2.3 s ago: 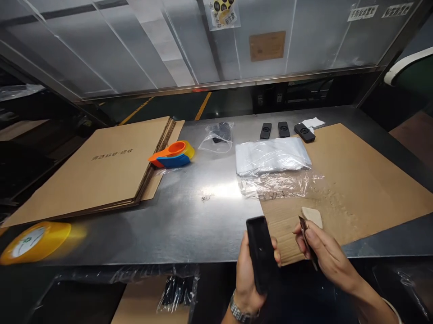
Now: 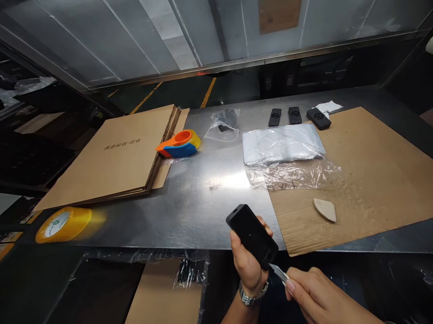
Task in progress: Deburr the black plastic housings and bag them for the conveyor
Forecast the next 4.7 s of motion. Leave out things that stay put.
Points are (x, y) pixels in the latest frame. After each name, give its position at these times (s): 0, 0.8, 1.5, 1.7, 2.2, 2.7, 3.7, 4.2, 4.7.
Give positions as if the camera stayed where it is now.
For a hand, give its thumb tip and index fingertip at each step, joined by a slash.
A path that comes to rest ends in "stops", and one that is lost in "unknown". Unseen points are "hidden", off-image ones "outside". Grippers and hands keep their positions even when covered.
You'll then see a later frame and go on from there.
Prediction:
black plastic housing: (252, 236) (252, 236) (252, 236) (249, 237) (236, 246) (236, 249) (244, 237) (250, 238) (251, 240)
slim utility knife: (291, 285) (291, 284) (291, 286) (290, 286) (285, 288) (283, 289) (299, 271) (318, 270) (323, 275)
left hand: (232, 228)/(258, 221) (233, 229)/(257, 220) (233, 233)/(254, 219) (231, 236)/(244, 214) (213, 252)/(223, 224) (215, 257)/(222, 226) (224, 230)/(240, 216) (234, 225)/(244, 209) (232, 229)/(245, 213)
right hand: (285, 279)/(292, 308) (286, 277)/(292, 305) (288, 282)/(287, 310) (284, 277)/(287, 307) (299, 285)/(282, 268) (303, 286)/(281, 271) (299, 272)/(286, 257) (304, 267)/(292, 253) (304, 269)/(292, 253)

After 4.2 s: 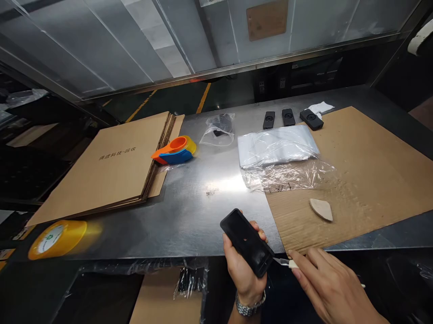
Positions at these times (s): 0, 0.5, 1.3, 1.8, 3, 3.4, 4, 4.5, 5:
black plastic housing: (247, 242) (247, 245) (250, 242) (254, 240) (276, 244) (288, 259) (294, 272) (287, 267) (286, 263)
slim utility knife: (315, 271) (319, 276) (321, 271) (321, 272) (289, 267) (292, 251) (299, 227) (307, 225) (300, 233)
left hand: (230, 230)/(240, 213) (227, 235)/(241, 217) (231, 229)/(256, 226) (239, 224)/(262, 224) (266, 224)/(288, 237) (274, 232)/(292, 245) (280, 237)/(309, 265) (272, 235)/(297, 252) (272, 236)/(290, 242)
right hand: (300, 269)/(289, 255) (301, 271)/(290, 255) (304, 266)/(293, 254) (300, 264)/(303, 271) (281, 274)/(291, 277) (283, 252)/(293, 260) (288, 229)/(296, 242) (289, 231)/(288, 223) (287, 242)/(284, 230)

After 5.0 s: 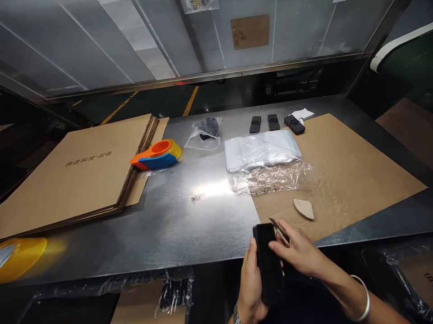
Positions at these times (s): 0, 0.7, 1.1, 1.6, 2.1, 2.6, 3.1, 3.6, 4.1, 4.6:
black plastic housing: (269, 264) (262, 257) (268, 241) (262, 268) (264, 269) (264, 269) (266, 270) (267, 271) (268, 269) (274, 234)
slim utility knife: (282, 233) (302, 241) (303, 247) (285, 250) (282, 257) (282, 260) (283, 249) (283, 257) (286, 242) (337, 195)
left hand: (256, 238)/(273, 243) (254, 231)/(278, 245) (225, 237)/(243, 224) (249, 251)/(243, 237) (253, 254)/(246, 246) (254, 255)/(246, 244) (256, 255)/(247, 244) (258, 258)/(250, 246) (258, 255)/(248, 240) (254, 231)/(268, 239)
right hand: (270, 243)/(268, 232) (279, 232)/(274, 218) (291, 243)/(286, 236) (285, 254)/(273, 244) (279, 259)/(267, 247) (281, 262)/(267, 246) (282, 253)/(270, 237) (280, 259)/(267, 241) (281, 241)/(271, 232) (331, 190)/(328, 186)

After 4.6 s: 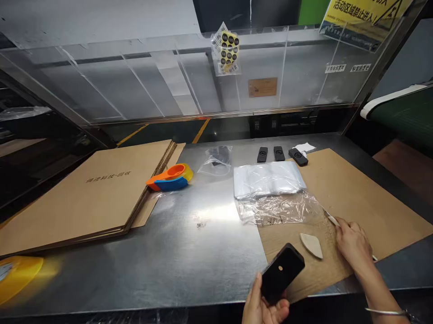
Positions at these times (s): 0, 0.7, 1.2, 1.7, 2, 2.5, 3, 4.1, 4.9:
black plastic housing: (281, 273) (288, 256) stops
clear plastic bag: hidden hidden hidden hidden hidden hidden (284, 200) (279, 241) (269, 222)
left hand: (261, 268)/(275, 280) (278, 269)/(283, 282) (268, 251)/(270, 247) (275, 208)/(282, 197) (270, 204)/(274, 191) (271, 201)/(271, 187) (277, 204)/(279, 188) (256, 225)/(262, 220) (254, 213)/(242, 195)
right hand: (338, 225)/(335, 220) (300, 227)/(296, 226) (284, 191)/(279, 180) (278, 186)/(278, 180) (277, 190)/(277, 183) (277, 191)/(278, 189) (292, 186)/(288, 195) (292, 215)/(296, 228) (264, 195)/(265, 191)

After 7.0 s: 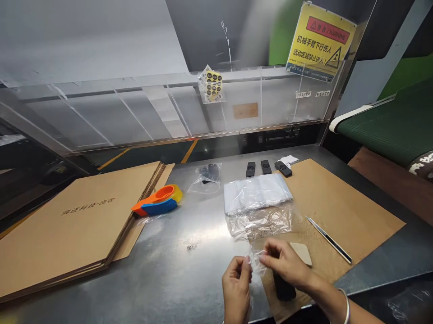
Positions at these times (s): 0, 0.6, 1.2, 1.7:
black plastic housing: (283, 281) (280, 270) (283, 305) (274, 282)
clear plastic bag: (256, 274) (249, 274) (265, 259) (270, 267)
left hand: (250, 257)/(251, 272) (239, 258)/(240, 250) (255, 276)/(261, 269) (271, 308)/(278, 292)
right hand: (261, 257)/(266, 262) (286, 270)/(288, 273) (284, 297)/(290, 318) (285, 279)/(281, 259)

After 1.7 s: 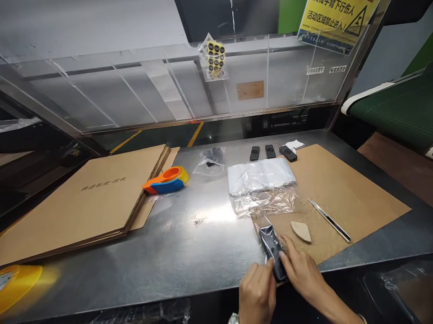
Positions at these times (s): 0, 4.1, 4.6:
black plastic housing: (288, 153) (291, 287) (285, 290)
right hand: (284, 251)/(281, 235) (311, 277)/(291, 237) (300, 296)/(285, 244)

